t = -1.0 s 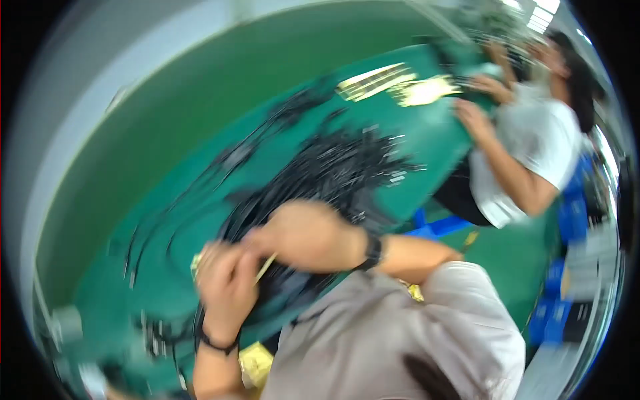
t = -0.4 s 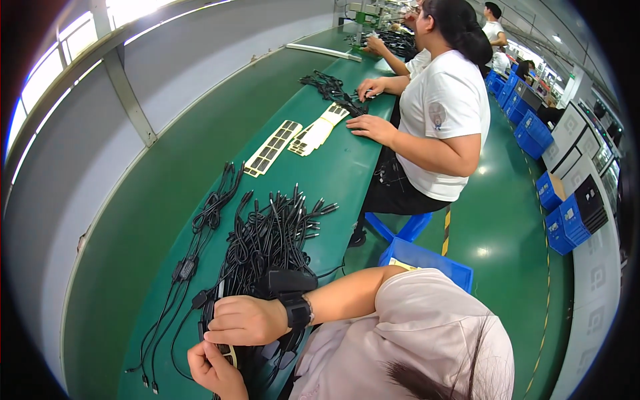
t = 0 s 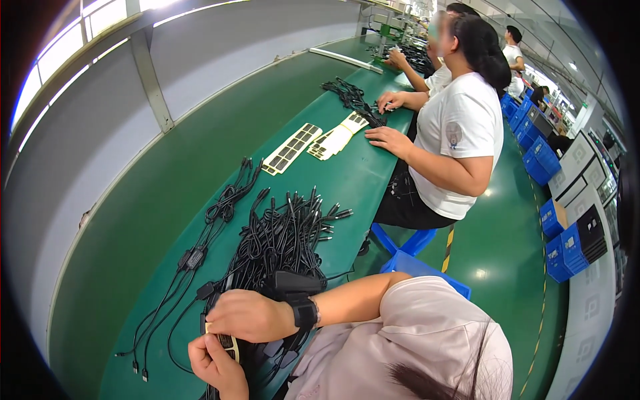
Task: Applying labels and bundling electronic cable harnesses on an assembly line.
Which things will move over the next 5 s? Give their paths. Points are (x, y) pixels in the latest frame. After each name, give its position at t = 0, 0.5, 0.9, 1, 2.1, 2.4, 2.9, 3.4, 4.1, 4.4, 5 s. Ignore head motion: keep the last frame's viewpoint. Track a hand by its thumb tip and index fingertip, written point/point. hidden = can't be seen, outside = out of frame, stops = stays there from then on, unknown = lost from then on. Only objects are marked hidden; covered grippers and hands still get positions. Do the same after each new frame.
yellow sheet of black labels: (227, 342) (221, 339) (221, 344) (225, 342) (210, 347) (197, 350) (197, 348) (196, 348) (195, 346) (194, 345) (220, 340)
black USB cable with inline module: (206, 290) (206, 290) (206, 290) (206, 290) (234, 297) (240, 302) (246, 305) (244, 306) (244, 308) (243, 309) (236, 309)
black printed label sticker: hidden hidden hidden hidden (178, 253) (246, 299) (241, 306) (242, 306) (241, 309) (240, 310) (233, 311)
left hand: (207, 334)/(215, 339) (231, 316)/(229, 320) (225, 321)/(227, 324) (208, 317)/(217, 323) (240, 310)/(223, 303) (248, 315)/(220, 309) (252, 317)/(225, 312) (253, 317)/(226, 313) (256, 319)/(228, 314) (256, 321)/(228, 314) (246, 323)/(218, 312)
right hand: (225, 334)/(214, 327) (233, 312)/(225, 304) (235, 315)/(228, 308) (238, 311)/(231, 309) (235, 288)/(195, 260) (243, 285)/(240, 284) (238, 295)/(236, 290) (239, 294)/(238, 291) (239, 298)/(236, 291) (243, 302)/(237, 295) (247, 295)/(236, 286)

